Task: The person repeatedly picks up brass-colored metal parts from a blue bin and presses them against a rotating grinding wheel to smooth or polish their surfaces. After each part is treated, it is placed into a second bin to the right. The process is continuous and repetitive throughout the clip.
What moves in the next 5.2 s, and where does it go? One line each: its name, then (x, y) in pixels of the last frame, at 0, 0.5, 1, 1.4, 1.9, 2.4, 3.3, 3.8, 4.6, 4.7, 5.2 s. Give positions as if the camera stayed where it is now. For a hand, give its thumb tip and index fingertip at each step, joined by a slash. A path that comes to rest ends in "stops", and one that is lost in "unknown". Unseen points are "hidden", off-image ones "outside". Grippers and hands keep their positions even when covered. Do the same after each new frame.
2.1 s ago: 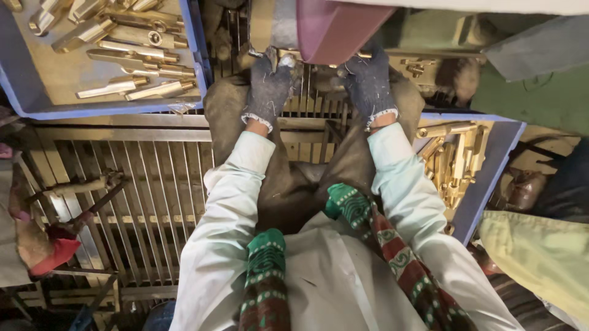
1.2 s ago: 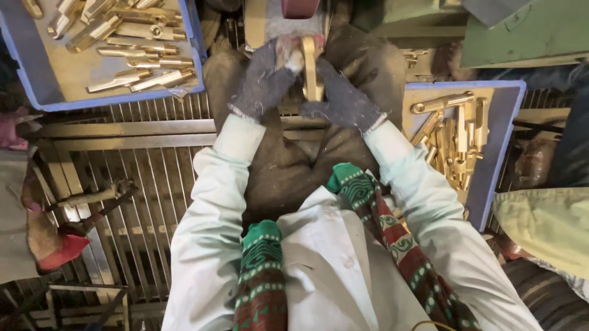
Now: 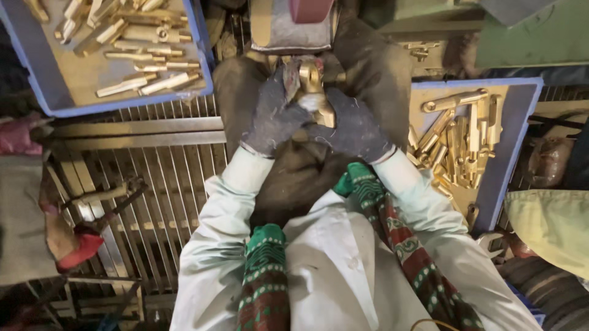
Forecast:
brass rod with eyelet: (316, 94) (315, 89) (310, 77) (316, 90) (179, 61) outside stops
brass rod with eyelet: hidden hidden hidden hidden hidden hidden (408, 116) (376, 104) (317, 31) (316, 32) (329, 29)
worn cloth pad: (296, 74) (300, 60) (295, 57) (294, 62) (146, 60) (194, 70) (269, 82) (326, 92) (279, 50) (277, 47) (291, 38)
left hand: (314, 104)/(311, 70) (305, 72)/(311, 55) (300, 54)/(307, 51) (305, 65)/(314, 56) (157, 70)/(131, 67) (162, 62)/(182, 44) (245, 72)/(263, 61) (329, 97)/(330, 80) (285, 44)/(287, 35) (284, 40)/(282, 34) (297, 33)/(299, 29)
right hand: (311, 135)/(322, 97) (301, 130)/(311, 94) (297, 100)/(299, 94) (301, 127)/(303, 98) (391, 157)/(417, 120) (423, 138)/(442, 111) (405, 128)/(408, 118) (376, 133)/(392, 95) (347, 36)/(356, 9) (342, 32)/(349, 11) (356, 29)/(366, 9)

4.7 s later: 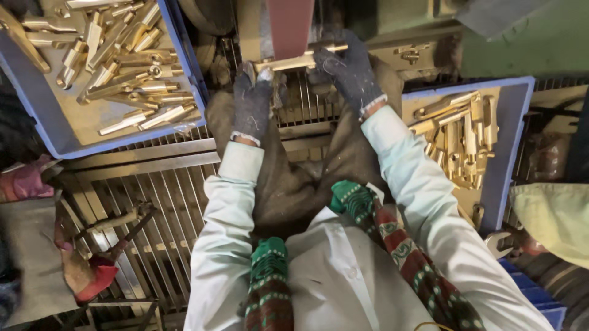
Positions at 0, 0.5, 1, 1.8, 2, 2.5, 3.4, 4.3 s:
brass rod with eyelet: (299, 60) (311, 57) (278, 79) (283, 61) (282, 64) (305, 106) (298, 67) (326, 86)
worn cloth pad: (262, 77) (275, 68) (231, 67) (248, 43) (245, 46) (248, 104) (254, 74) (278, 89)
left hand: (268, 71)/(267, 64) (280, 63)/(283, 58) (252, 69)/(245, 45) (261, 42)/(251, 38) (260, 40)/(255, 34) (268, 121)/(262, 93) (266, 68)/(268, 75) (292, 97)/(291, 75)
right hand: (324, 58)/(329, 36) (337, 55)/(345, 34) (293, 104)/(300, 78) (291, 86)/(294, 77) (290, 94)/(294, 79) (330, 125)/(335, 91) (320, 58)/(339, 43) (350, 92)/(356, 67)

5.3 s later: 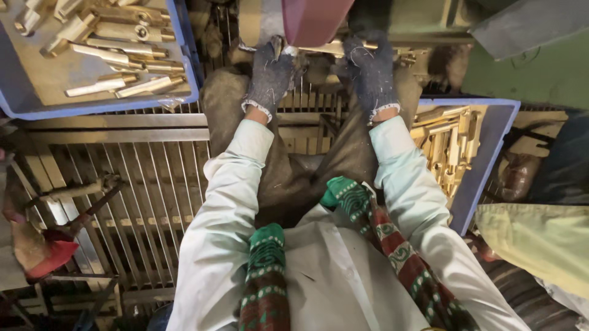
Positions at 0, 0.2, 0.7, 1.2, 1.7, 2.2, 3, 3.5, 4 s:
brass rod with eyelet: (329, 48) (327, 49) (317, 44) (308, 44) (323, 157) (313, 87) (335, 118) (328, 138) (318, 85)
worn cloth pad: (279, 48) (278, 50) (271, 50) (265, 49) (287, 102) (292, 50) (293, 77) (301, 87) (295, 61)
left hand: (291, 53)/(294, 49) (290, 51)/(286, 47) (284, 54)/(278, 46) (279, 50)/(280, 49) (299, 135)/(298, 99) (305, 50)/(312, 48) (306, 88)/(308, 74) (310, 108)/(320, 86) (299, 61)/(308, 61)
right hand: (354, 50)/(373, 29) (355, 52)/(373, 29) (349, 49)/(362, 26) (336, 45)/(349, 21) (321, 153)/(338, 114) (298, 122)/(294, 78) (317, 138)/(314, 119) (302, 156)/(307, 110) (303, 122)/(301, 108)

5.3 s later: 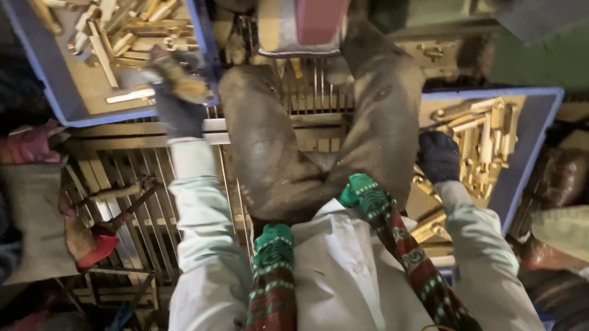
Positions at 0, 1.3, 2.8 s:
brass rod with eyelet: hidden (328, 40) (302, 30)
worn cloth pad: (179, 75) (276, 54) (258, 4)
left hand: (152, 68)/(161, 48) (285, 62)/(288, 50) (282, 10)/outside
right hand: (415, 153)/(420, 137) (356, 44)/(361, 26) (310, 67)/(313, 55)

